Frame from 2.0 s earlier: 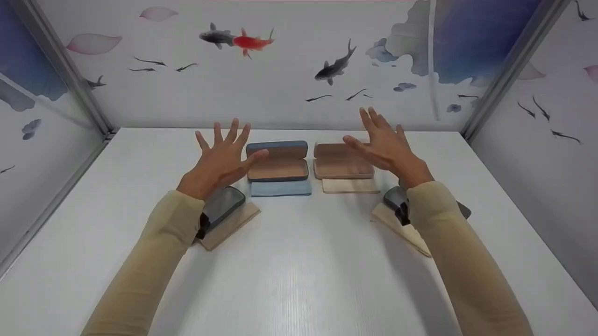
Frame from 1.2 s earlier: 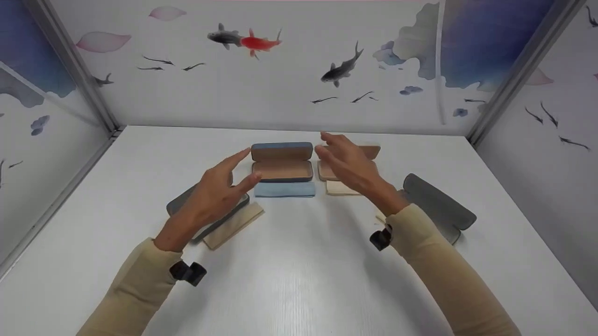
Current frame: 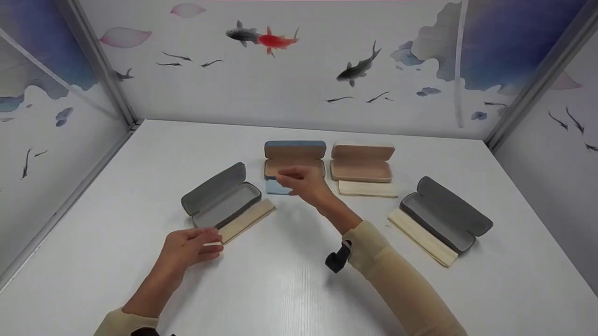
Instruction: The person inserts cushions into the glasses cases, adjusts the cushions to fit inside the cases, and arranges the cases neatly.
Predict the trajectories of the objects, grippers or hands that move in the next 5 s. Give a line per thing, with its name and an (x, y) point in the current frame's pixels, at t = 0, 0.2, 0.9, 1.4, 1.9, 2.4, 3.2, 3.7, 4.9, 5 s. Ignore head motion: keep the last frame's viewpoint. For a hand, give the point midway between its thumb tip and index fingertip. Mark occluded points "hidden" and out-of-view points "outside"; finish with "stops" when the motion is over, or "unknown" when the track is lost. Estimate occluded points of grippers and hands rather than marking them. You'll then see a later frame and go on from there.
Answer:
folded pale yellow cloth: (246, 221) (246, 221) (244, 221) (244, 222) (241, 221) (232, 216) (223, 204) (221, 201) (223, 207) (223, 207)
left hand: (222, 231) (221, 238) (227, 239) (228, 241) (221, 239) (212, 230) (205, 217) (199, 211) stops
right hand: (283, 177) (280, 185) (273, 201) (271, 205) (269, 204) (262, 195) (250, 183) (250, 182) (253, 189) (253, 187)

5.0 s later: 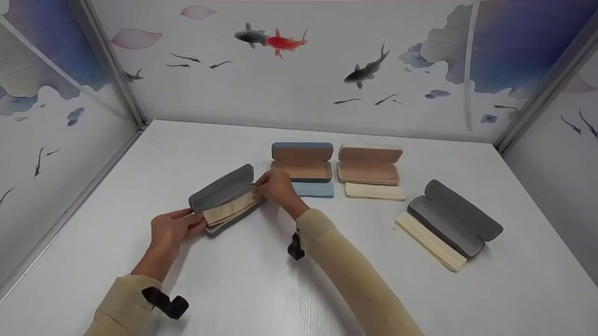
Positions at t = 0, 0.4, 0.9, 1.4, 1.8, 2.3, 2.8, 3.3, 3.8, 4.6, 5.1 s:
left hand: (204, 214) (187, 209) (198, 202) (197, 201) (202, 204) (204, 209) (209, 213) (211, 215) (214, 217) stops
right hand: (260, 188) (258, 169) (249, 169) (250, 175) (255, 171) (255, 181) (256, 184) (264, 187) (268, 190) (262, 188) (262, 190)

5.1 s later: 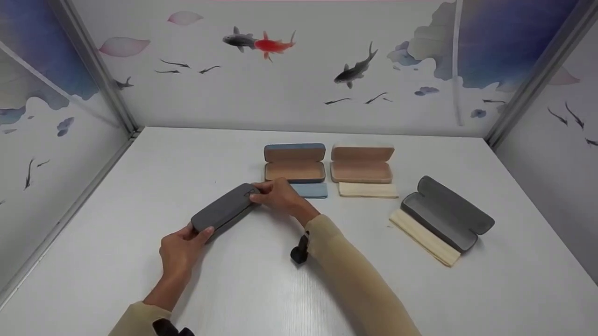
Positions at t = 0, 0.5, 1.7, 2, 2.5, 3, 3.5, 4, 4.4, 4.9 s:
gray glasses case: (226, 210) (224, 210) (206, 219) stops
left hand: (209, 226) (208, 228) (197, 209) (220, 190) (263, 174) (271, 174) (279, 181) (276, 180) (271, 182) (272, 184)
right hand: (256, 193) (254, 194) (258, 183) (276, 172) (313, 164) (330, 169) (331, 182) (328, 187) stops

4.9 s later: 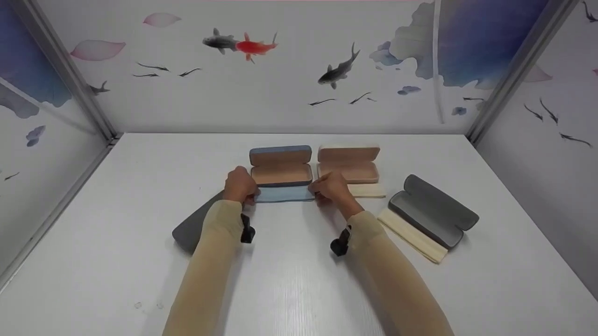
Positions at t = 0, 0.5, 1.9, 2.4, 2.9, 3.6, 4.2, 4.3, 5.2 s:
folded light blue cloth: (284, 194) (282, 188) (280, 169) (281, 172) stops
left hand: (259, 188) (258, 184) (259, 167) (260, 169) (258, 170) (251, 163) (255, 148) (253, 146) (259, 156)
right hand: (314, 190) (314, 185) (312, 163) (313, 167) (312, 167) (316, 163) (313, 153) stops

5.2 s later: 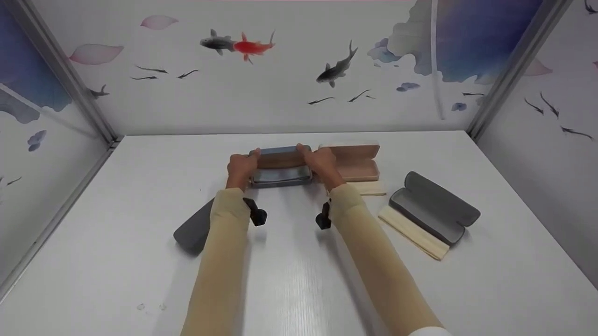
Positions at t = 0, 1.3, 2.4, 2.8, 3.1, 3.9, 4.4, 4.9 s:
left hand: (259, 156) (260, 164) (261, 167) (261, 170) (262, 171) (262, 175) (262, 171) (271, 156)
right hand: (313, 149) (311, 163) (310, 169) (309, 173) (309, 172) (309, 173) (313, 170) (324, 166)

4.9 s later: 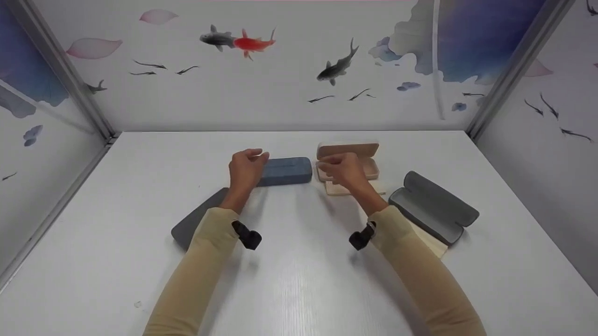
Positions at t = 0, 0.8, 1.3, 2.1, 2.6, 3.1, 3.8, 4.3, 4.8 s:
folded cream cloth: (346, 189) (346, 189) (346, 189) (365, 187) (363, 188) (363, 189) (353, 177) (354, 169) (356, 163)
left hand: (271, 154) (311, 165) (328, 177) (335, 184) (333, 187) (331, 188) (324, 173) (323, 166) (327, 162)
right hand: (324, 164) (371, 166) (383, 173) (389, 185) (391, 184) (390, 185) (378, 174) (376, 163) (379, 156)

